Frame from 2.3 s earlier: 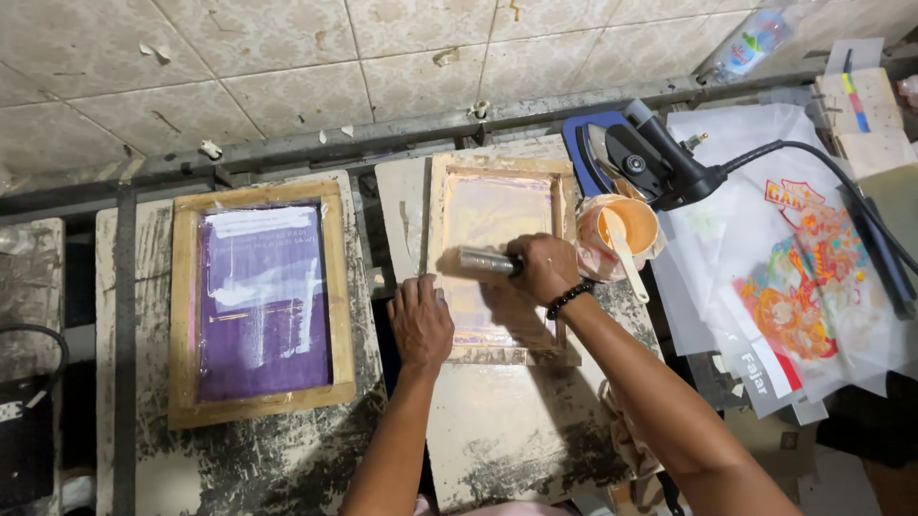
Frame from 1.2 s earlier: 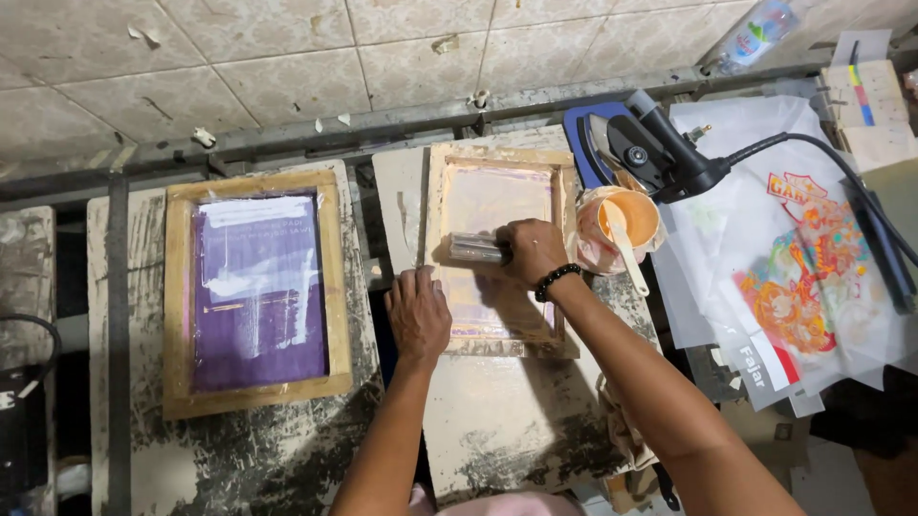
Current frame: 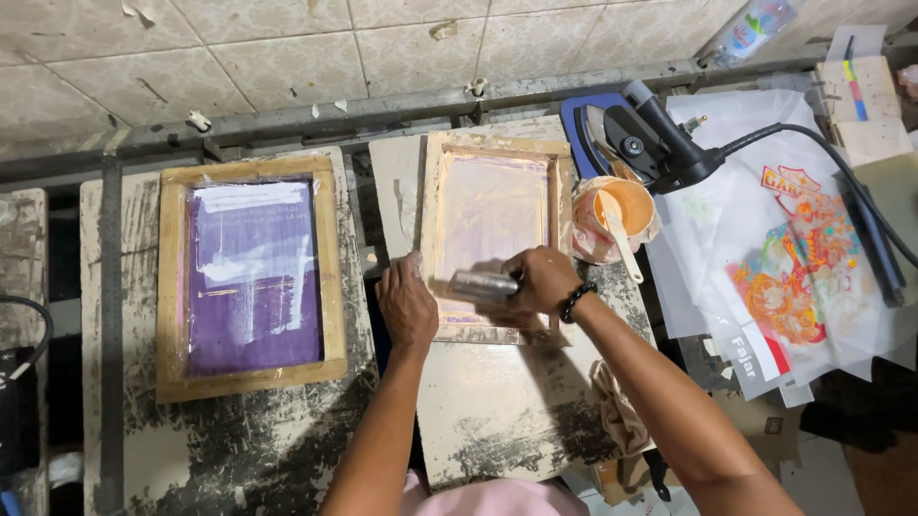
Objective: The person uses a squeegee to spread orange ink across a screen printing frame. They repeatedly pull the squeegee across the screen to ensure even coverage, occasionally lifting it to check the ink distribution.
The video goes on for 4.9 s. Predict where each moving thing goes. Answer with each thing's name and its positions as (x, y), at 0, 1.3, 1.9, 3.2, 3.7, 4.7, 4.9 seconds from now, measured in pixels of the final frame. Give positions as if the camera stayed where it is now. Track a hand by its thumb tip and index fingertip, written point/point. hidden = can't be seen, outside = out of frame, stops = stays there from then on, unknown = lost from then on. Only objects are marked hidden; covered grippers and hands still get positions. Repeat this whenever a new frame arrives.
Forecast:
metal-handled squeegee: (489, 285) (472, 258) (471, 268) (470, 247) (475, 250) (472, 270) (471, 275)
cream plastic spatula: (621, 236) (621, 236) (629, 241) (575, 323) (575, 320) (573, 278) (573, 267)
left hand: (414, 267)/(420, 254) (433, 257)/(442, 263) (441, 234)/(434, 240) (435, 206)/(439, 217) (449, 205)/(454, 212) (450, 224)/(450, 217) (449, 231)/(455, 225)
right hand: (508, 301)/(516, 291) (514, 346)/(516, 305) (644, 262)/(638, 265) (642, 343)/(620, 320) (643, 340)/(621, 315) (635, 299)/(621, 277) (638, 288)/(622, 270)

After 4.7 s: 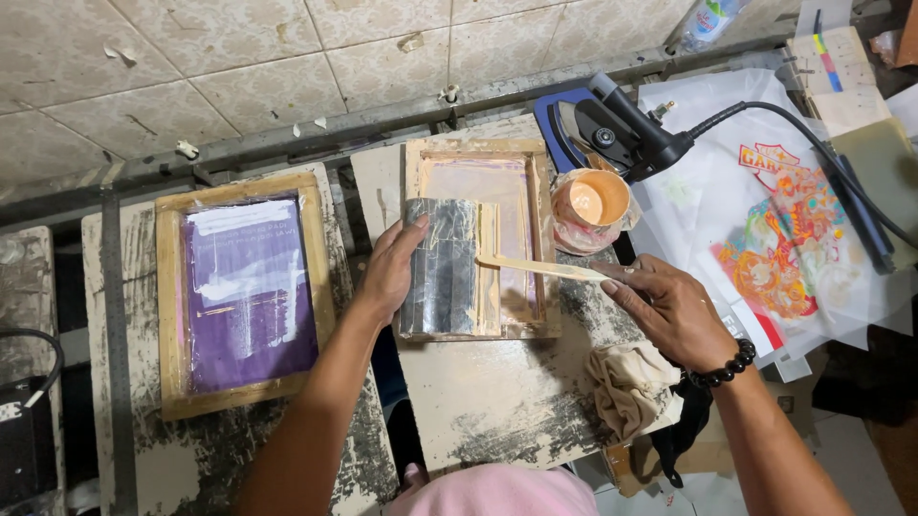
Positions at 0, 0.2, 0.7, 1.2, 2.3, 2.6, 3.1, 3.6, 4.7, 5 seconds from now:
metal-handled squeegee: (450, 268) (449, 273) (450, 292) (426, 315) (425, 313) (425, 305) (426, 301) (431, 286) stops
cream plastic spatula: (545, 268) (545, 257) (555, 233) (520, 213) (496, 227) (511, 246) (569, 249) (542, 242) (538, 268) (535, 288)
left hand: (423, 226)/(427, 220) (422, 232)/(431, 227) (422, 247)/(408, 246) (391, 277)/(390, 271) (390, 275)/(380, 272) (394, 260)/(374, 264) (401, 259)/(389, 261) (406, 246)/(411, 240) stops
right hand: (602, 282)/(590, 262) (605, 271)/(591, 256) (601, 247)/(594, 234) (543, 258)/(548, 232) (516, 285)/(509, 258) (530, 309)/(521, 285) (612, 300)/(599, 298) (593, 267)/(584, 256) (599, 292)/(586, 276) (597, 307)/(585, 299)

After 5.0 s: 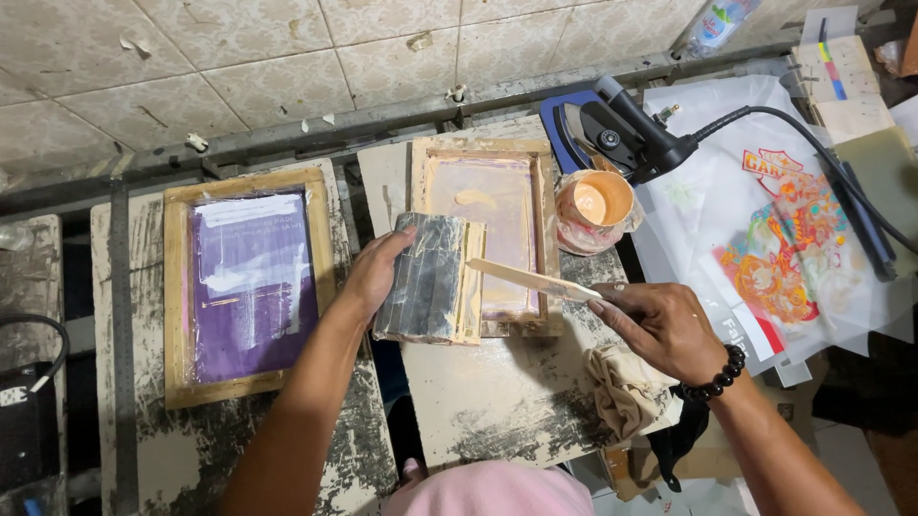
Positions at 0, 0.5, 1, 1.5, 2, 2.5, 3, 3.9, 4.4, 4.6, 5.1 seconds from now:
metal-handled squeegee: (430, 278) (428, 277) (421, 272) (427, 284) (427, 285) (421, 281) (415, 273) (404, 297) (410, 296) (418, 293) (447, 292)
cream plastic spatula: (538, 281) (532, 308) (546, 335) (547, 256) (535, 254) (524, 300) (539, 354) (503, 227) (527, 267) (611, 242) (597, 212)
left hand: (407, 235)/(417, 231) (404, 235)/(414, 232) (394, 230)/(405, 230) (408, 238)/(413, 236) (407, 241)/(419, 246) (401, 236)/(410, 238) (386, 231)/(400, 222) (382, 256)/(384, 250) (388, 250)/(389, 246) (395, 253)/(395, 246) (409, 263)/(390, 272)
right hand: (598, 304)/(586, 295) (595, 326)/(577, 317) (596, 347)/(576, 338) (590, 282)/(582, 273) (587, 281)/(580, 268) (581, 317)/(567, 301) (587, 363)/(577, 370) (518, 291)/(514, 254) (552, 312)/(544, 297) (617, 285)/(612, 272) (602, 241)/(615, 221)

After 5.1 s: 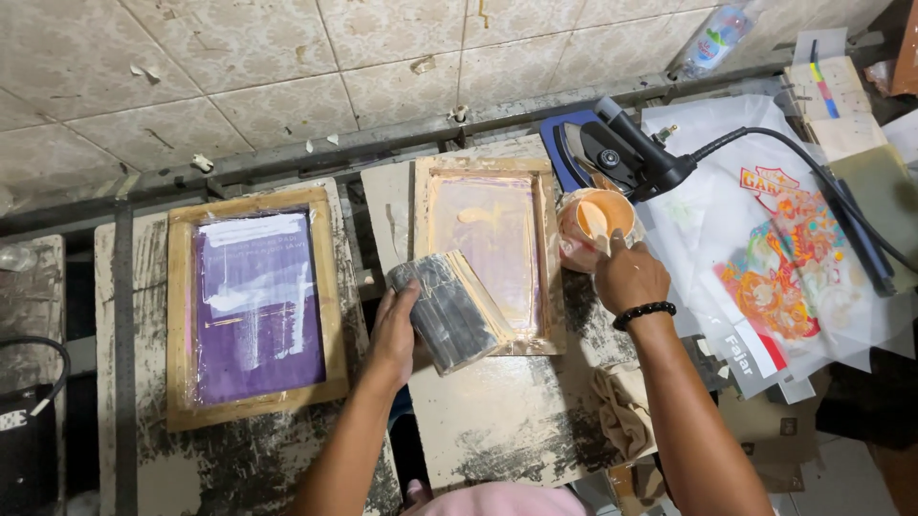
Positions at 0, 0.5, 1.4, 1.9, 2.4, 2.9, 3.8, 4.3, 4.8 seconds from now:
metal-handled squeegee: (450, 310) (467, 295) (495, 186) (477, 196) (473, 238) (478, 245) (479, 221) (481, 199) (477, 243)
left hand: (413, 282)/(392, 290) (472, 292)/(451, 298) unknown
right hand: (603, 259)/(616, 239) (492, 351)/(483, 305) (515, 208)/(517, 200) (498, 202)/(494, 192) (498, 246)/(488, 243) (489, 260)/(488, 244) (499, 227)/(496, 228) (502, 204)/(501, 207) (499, 247)/(496, 248)

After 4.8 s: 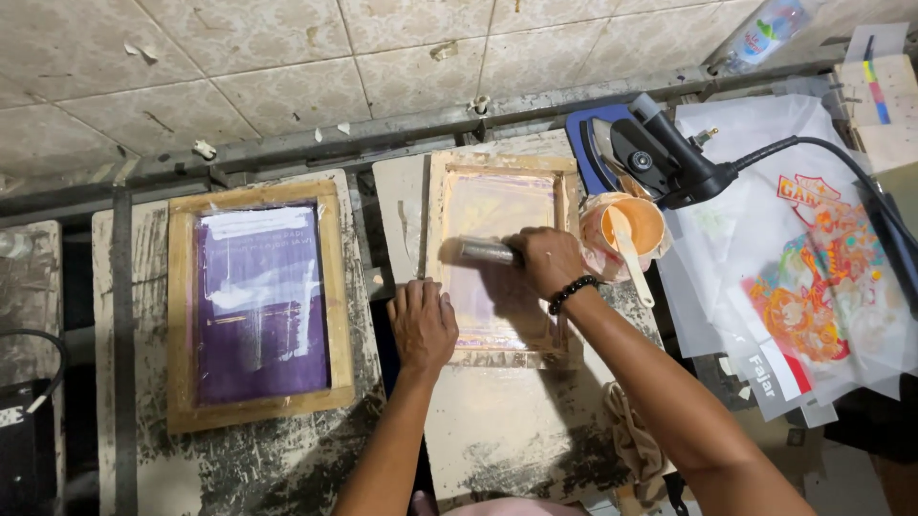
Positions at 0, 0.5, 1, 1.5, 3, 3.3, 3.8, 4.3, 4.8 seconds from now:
metal-handled squeegee: (492, 252) (498, 238) (490, 276) (493, 268) (494, 221) (490, 271) (494, 258) (483, 280) (488, 270)
right hand: (516, 258)/(512, 259) (522, 240)/(518, 245) (513, 276)/(511, 275) (516, 269)/(517, 269) (516, 218)/(513, 225) (512, 269)/(512, 271) (515, 257)/(513, 260) (503, 274)/(501, 277) (503, 273)/(502, 269)

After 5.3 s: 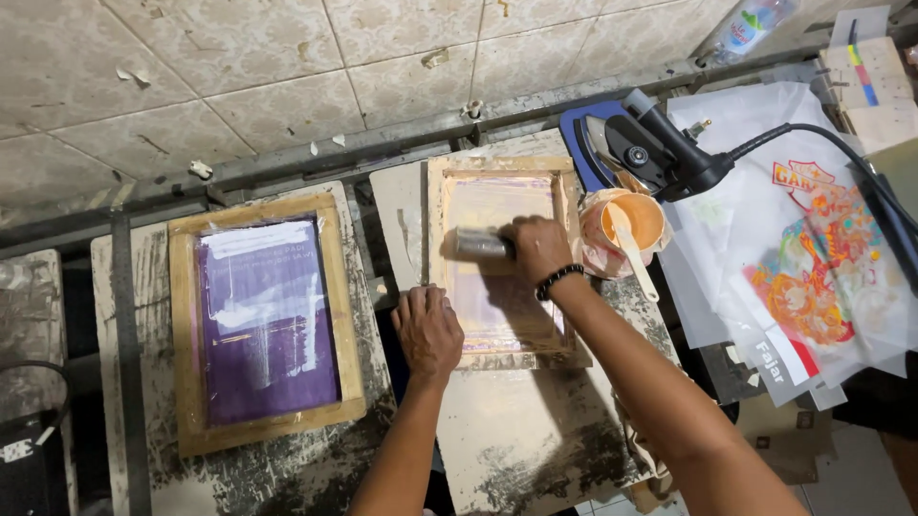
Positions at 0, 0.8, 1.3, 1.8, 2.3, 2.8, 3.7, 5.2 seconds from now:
metal-handled squeegee: (491, 245) (495, 238) (487, 288) (492, 276) (490, 260) (489, 258) (494, 248) (499, 269)
right hand: (512, 252)/(510, 250) (517, 245)/(512, 242) (512, 287)/(511, 287) (517, 276)/(514, 276) (510, 264)/(509, 265) (505, 271)/(502, 259) (519, 252)/(516, 253) (518, 265)/(515, 262)

